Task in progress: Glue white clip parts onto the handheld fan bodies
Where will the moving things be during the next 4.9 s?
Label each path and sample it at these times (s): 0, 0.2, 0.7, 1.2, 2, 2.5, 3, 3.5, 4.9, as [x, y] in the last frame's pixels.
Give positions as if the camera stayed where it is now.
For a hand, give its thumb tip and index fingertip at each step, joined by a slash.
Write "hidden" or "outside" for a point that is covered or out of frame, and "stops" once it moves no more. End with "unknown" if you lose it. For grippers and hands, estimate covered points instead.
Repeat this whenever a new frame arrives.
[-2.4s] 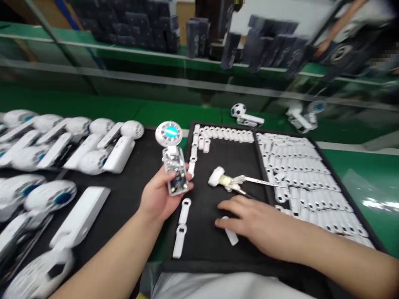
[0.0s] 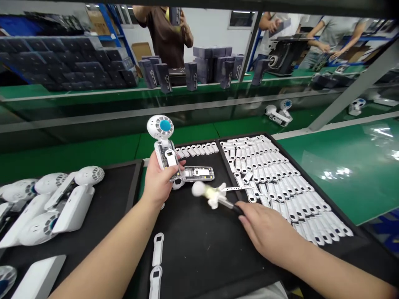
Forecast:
white handheld fan with blue center: [165, 149] [163, 144] [164, 144] [163, 147] [92, 189] [123, 194] [117, 196] stops
soccer-pattern handheld fan: [193, 174] [193, 174] [193, 174] [193, 174] [191, 168] [213, 163] [208, 170] [204, 177] [219, 187]
cloth-wrapped hammer: [229, 205] [234, 187] [239, 183] [227, 209] [220, 235] stops
white plastic clip: [170, 159] [171, 156] [173, 156] [170, 158] [100, 202] [126, 203] stops
left hand: [179, 163]/[169, 151] [180, 163]/[168, 150] [181, 162]/[168, 148] [180, 164]/[167, 151] [120, 206]/[115, 187] [137, 207]/[133, 193] [134, 208]/[129, 193] stops
right hand: [241, 214]/[234, 205] [249, 201]/[241, 195] [237, 201]/[234, 197] [235, 225]/[232, 224] [190, 178]/[194, 172] [216, 179]/[211, 158] [213, 187]/[208, 162] [212, 191]/[207, 168] [218, 194]/[219, 174]

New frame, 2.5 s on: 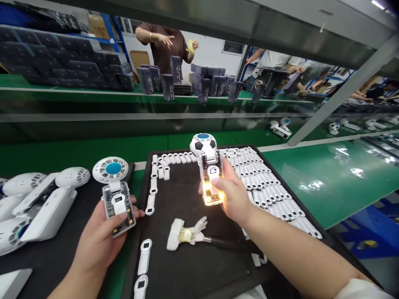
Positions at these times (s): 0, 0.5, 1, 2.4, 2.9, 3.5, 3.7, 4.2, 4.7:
white handheld fan with blue center: [116, 196] [110, 198] [110, 199] [112, 198] [102, 206] [95, 210] [94, 212] [131, 207] [155, 212]
soccer-pattern handheld fan: [209, 168] [204, 174] [200, 180] [216, 188] [191, 163] [208, 142] stops
cloth-wrapped hammer: [209, 240] [209, 240] [209, 240] [209, 240] [209, 240] [203, 239] [202, 238] [211, 223] [192, 215]
white plastic clip: [118, 206] [114, 207] [113, 208] [115, 207] [107, 215] [102, 217] [103, 221] [141, 227] [169, 237]
left hand: [130, 210]/[125, 196] [127, 211]/[122, 196] [127, 213]/[121, 198] [129, 213]/[123, 198] [120, 218]/[116, 205] [112, 223]/[108, 206] [116, 232]/[108, 212] [156, 241]/[141, 214] [187, 244]/[157, 205]
right hand: [211, 182]/[206, 164] [208, 189]/[203, 167] [207, 193]/[202, 173] [212, 196]/[212, 179] [194, 149]/[196, 151] [156, 255]/[143, 259] [185, 244]/[181, 231] [187, 231]/[198, 234] [170, 237]/[180, 233]

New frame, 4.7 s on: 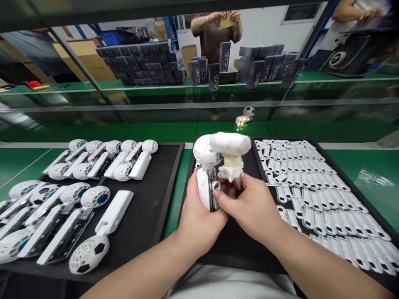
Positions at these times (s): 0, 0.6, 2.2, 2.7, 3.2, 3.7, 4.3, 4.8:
white handheld fan with blue center: [206, 173] [212, 174] [201, 163] [198, 165] [191, 133] stops
cloth-wrapped hammer: [236, 183] [231, 181] [233, 204] [236, 227] [248, 209] stops
white handheld fan with blue center: [140, 150] [140, 150] [140, 150] [140, 150] [144, 154] [149, 157] [215, 181] [220, 178]
white plastic clip: [216, 193] hidden [206, 176] [201, 177] hidden hidden hidden hidden
white plastic clip: [192, 210] [192, 210] [192, 210] [192, 210] [192, 210] [204, 205] [231, 201] [220, 198]
left hand: [229, 204]/[208, 168] [228, 203]/[209, 165] [218, 198]/[207, 170] [198, 173]/[201, 171] [164, 144]/[150, 128] [154, 164]/[149, 159] [210, 183]/[215, 178] [230, 212]/[217, 178]
right hand: [218, 192]/[225, 193] [227, 191]/[236, 195] [238, 209]/[239, 220] [241, 226]/[241, 237] [211, 207]/[198, 198] [215, 204]/[205, 202] [231, 195]/[233, 188] [226, 197]/[227, 185]

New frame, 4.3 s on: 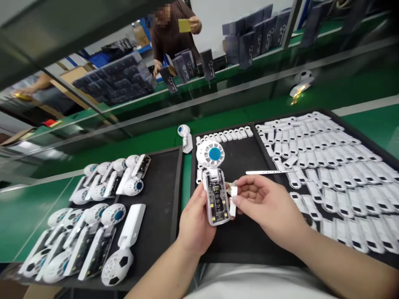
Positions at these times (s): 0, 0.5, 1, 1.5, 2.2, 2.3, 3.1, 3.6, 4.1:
cloth-wrapped hammer: [257, 204] [257, 204] [311, 212] [280, 220] [248, 195] [254, 193] [261, 203] stops
white handheld fan with blue center: [214, 183] [217, 180] [184, 174] [191, 177] [226, 125] stops
white handheld fan with blue center: [135, 176] [135, 176] [135, 176] [135, 176] hidden hidden [137, 182] [145, 186] [161, 174]
white plastic clip: [234, 201] [224, 198] [192, 184] [196, 191] hidden hidden hidden hidden hidden
white plastic clip: [208, 155] [208, 155] [208, 155] [208, 155] [208, 155] [208, 155] [213, 163] [223, 173] [258, 221]
left hand: [208, 187]/[216, 179] [235, 213]/[217, 178] [204, 201]/[197, 175] [195, 199]/[196, 176] unknown
right hand: [231, 198]/[233, 187] [229, 198]/[228, 184] [254, 213]/[249, 227] [250, 224]/[251, 233] [253, 201]/[251, 206] [257, 201]/[255, 205] [213, 163]/[210, 157] [228, 167]/[221, 164] [262, 213]/[257, 196]

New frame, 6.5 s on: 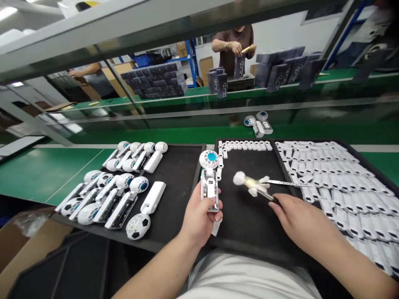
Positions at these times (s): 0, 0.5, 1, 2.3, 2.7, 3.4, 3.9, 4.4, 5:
cloth-wrapped hammer: [268, 196] [262, 211] [292, 215] [318, 242] [276, 204] [284, 203] stops
white handheld fan with blue center: [210, 180] [221, 171] [230, 179] [223, 177] [211, 158] [171, 131] stops
soccer-pattern handheld fan: [146, 211] [146, 211] [146, 211] [146, 211] [146, 211] [152, 206] [181, 172] [227, 185] [234, 183]
white plastic clip: [211, 189] [222, 185] [226, 188] [224, 192] [212, 164] hidden hidden hidden hidden
white plastic clip: [216, 228] [216, 228] [216, 228] [216, 228] [216, 228] [222, 228] [246, 218] [251, 206] [234, 201]
left hand: [219, 199]/[213, 183] [229, 202]/[218, 175] [237, 197]/[233, 193] [234, 206]/[227, 193] [216, 169]/[212, 158] [153, 221]/[140, 211] [181, 184]/[175, 184] [236, 204]/[228, 188] [241, 215]/[228, 182]
right hand: [280, 206]/[277, 206] [268, 223]/[266, 233] [278, 215]/[274, 221] [280, 234]/[278, 243] [276, 208]/[278, 208] [231, 225]/[222, 224] [253, 217]/[247, 210] [252, 202]/[254, 196] [253, 201]/[255, 186]

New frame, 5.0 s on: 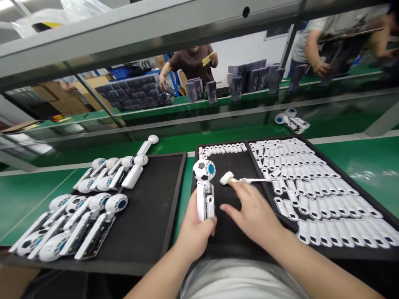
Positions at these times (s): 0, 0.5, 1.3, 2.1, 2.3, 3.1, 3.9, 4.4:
cloth-wrapped hammer: [256, 198] [232, 213] [244, 208] [245, 214] [245, 214] [258, 213] [277, 211] [270, 201]
soccer-pattern handheld fan: [205, 189] [185, 174] [179, 140] stops
white handheld fan with blue center: [102, 226] [102, 226] hidden [112, 220] [112, 215] [203, 182] [192, 159] [223, 141]
white plastic clip: [210, 206] [193, 187] hidden hidden hidden hidden hidden hidden
white plastic clip: [199, 181] [199, 181] [199, 181] [198, 182] [207, 179] [211, 199] [195, 169] [222, 153]
left hand: [216, 219]/[205, 188] [208, 204]/[198, 180] [173, 148]/[162, 137] [114, 232]/[107, 224] [121, 217]/[124, 210] [220, 213]/[200, 180] [204, 183]/[200, 168] [226, 173]/[225, 156]
right hand: [229, 203]/[230, 189] [247, 222]/[240, 224] [247, 211]/[250, 216] [202, 185]/[197, 181] [202, 177]/[201, 173] [207, 198]/[210, 189] [246, 196]/[245, 206] [243, 177]/[239, 188]

